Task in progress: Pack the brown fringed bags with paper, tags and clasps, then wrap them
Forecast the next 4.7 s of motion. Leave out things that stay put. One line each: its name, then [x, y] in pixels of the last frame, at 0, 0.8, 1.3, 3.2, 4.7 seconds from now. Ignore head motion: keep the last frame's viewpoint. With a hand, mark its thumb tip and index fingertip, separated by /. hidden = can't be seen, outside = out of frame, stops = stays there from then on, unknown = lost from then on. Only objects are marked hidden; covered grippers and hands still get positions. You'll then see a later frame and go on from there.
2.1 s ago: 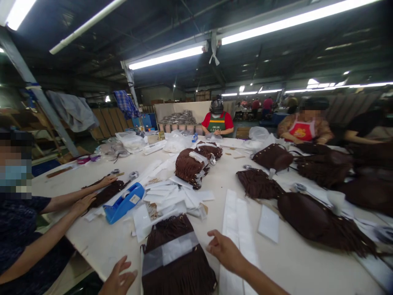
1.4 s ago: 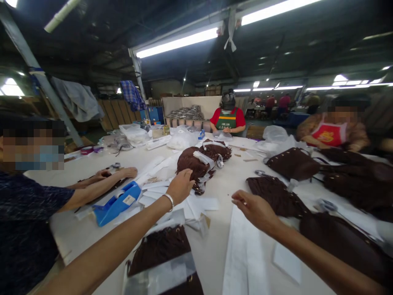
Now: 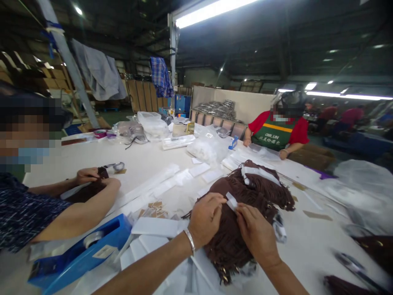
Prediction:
brown fringed bag with paper band: [230, 220] [226, 216] [226, 217] [222, 224] [232, 224]
white paper band: [232, 202] [212, 185] [212, 190] [212, 200] [231, 191]
left hand: [219, 204]/[227, 201] [206, 191]/[211, 186] [210, 197]/[209, 183] [203, 187]/[200, 192] [224, 196]/[221, 176]
right hand: [238, 215]/[235, 211] [220, 193]/[215, 181] [222, 199]/[214, 188] [223, 200]/[215, 193] [228, 194]/[231, 186]

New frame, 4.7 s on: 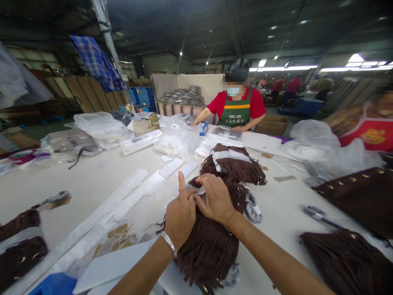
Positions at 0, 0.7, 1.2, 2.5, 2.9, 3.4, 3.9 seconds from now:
white paper band: [196, 191] [210, 206] [215, 211] [220, 215] [214, 211] [200, 203] [191, 197]
left hand: [192, 198]/[182, 176] [205, 205]/[195, 180] [202, 201]/[200, 185] [214, 217]/[220, 194] [209, 209]/[210, 190] [204, 212]/[188, 188] [205, 213]/[193, 194]
right hand: [195, 195]/[198, 184] [213, 176]/[207, 175] [226, 170]/[217, 171] [232, 204]/[224, 202] [211, 185]/[206, 185] [194, 181]/[192, 183] [189, 189]/[189, 189]

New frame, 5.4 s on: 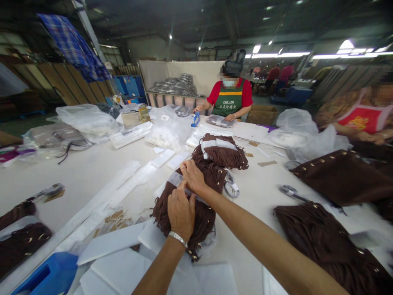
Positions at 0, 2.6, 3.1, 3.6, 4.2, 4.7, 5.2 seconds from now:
white paper band: [181, 184] hidden hidden [201, 193] [192, 190] [190, 188] [194, 190]
piece of clear tape: hidden hidden hidden [335, 286] [180, 182] [186, 179] [179, 181]

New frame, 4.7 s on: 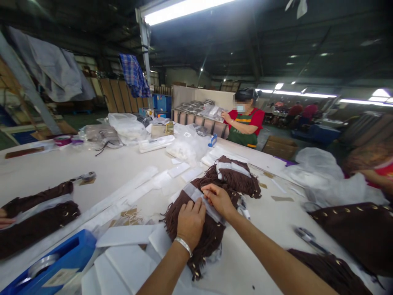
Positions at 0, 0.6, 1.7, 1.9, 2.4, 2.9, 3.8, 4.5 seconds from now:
brown fringed bag with paper band: [196, 221] [196, 221] [195, 222] [194, 221] [196, 218] [198, 218] [198, 213] [198, 213]
white paper band: [204, 202] [207, 205] [207, 205] [207, 205] [206, 205] [205, 203] [209, 209] [209, 209]
left hand: [203, 211]/[205, 206] [202, 209]/[203, 203] [198, 203]/[198, 199] [198, 203]/[197, 200] [200, 204]/[198, 198] [191, 205]/[197, 196] [180, 280]/[189, 256] unknown
right hand: [205, 192]/[202, 191] [196, 193]/[194, 195] [191, 195]/[195, 192] [196, 196]/[200, 194] [199, 194]/[207, 194] [217, 214]/[212, 206] outside unknown

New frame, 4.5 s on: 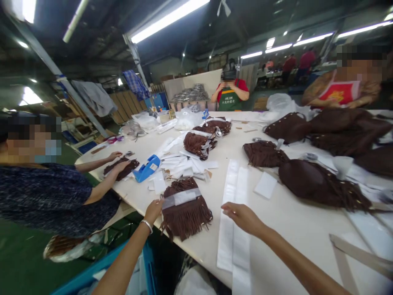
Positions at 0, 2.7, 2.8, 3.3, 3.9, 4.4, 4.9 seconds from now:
brown fringed bag with paper band: [184, 208] [194, 139] [196, 138] [196, 140] [195, 137] stops
brown fringed bag: [316, 185] [316, 185] [316, 185] [316, 185] [321, 184] [314, 175] [249, 202]
right hand: [225, 211]/[221, 209] [201, 127]/[201, 130] [204, 126]/[206, 130] [199, 135]/[201, 130] [277, 171]/[284, 159] [331, 168]/[334, 162] [276, 191]/[270, 187]

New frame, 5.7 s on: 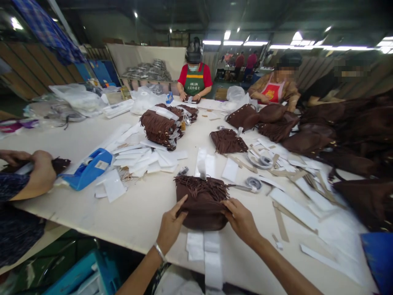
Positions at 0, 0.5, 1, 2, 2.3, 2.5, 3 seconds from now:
brown fringed bag: [203, 203] [203, 208] [200, 213] [198, 215] [194, 212] [187, 214] [185, 203]
left hand: [187, 213]/[185, 197] [185, 213]/[188, 205] [195, 222]/[195, 222] [180, 212]/[191, 215] [186, 217]/[184, 215] [186, 216]/[183, 214] [173, 214]/[176, 205]
right hand: [226, 211]/[221, 206] [217, 220]/[213, 206] [211, 196]/[209, 193] [208, 237]/[195, 230] [210, 239]/[195, 231] [181, 198]/[178, 194] [178, 181]/[185, 181]

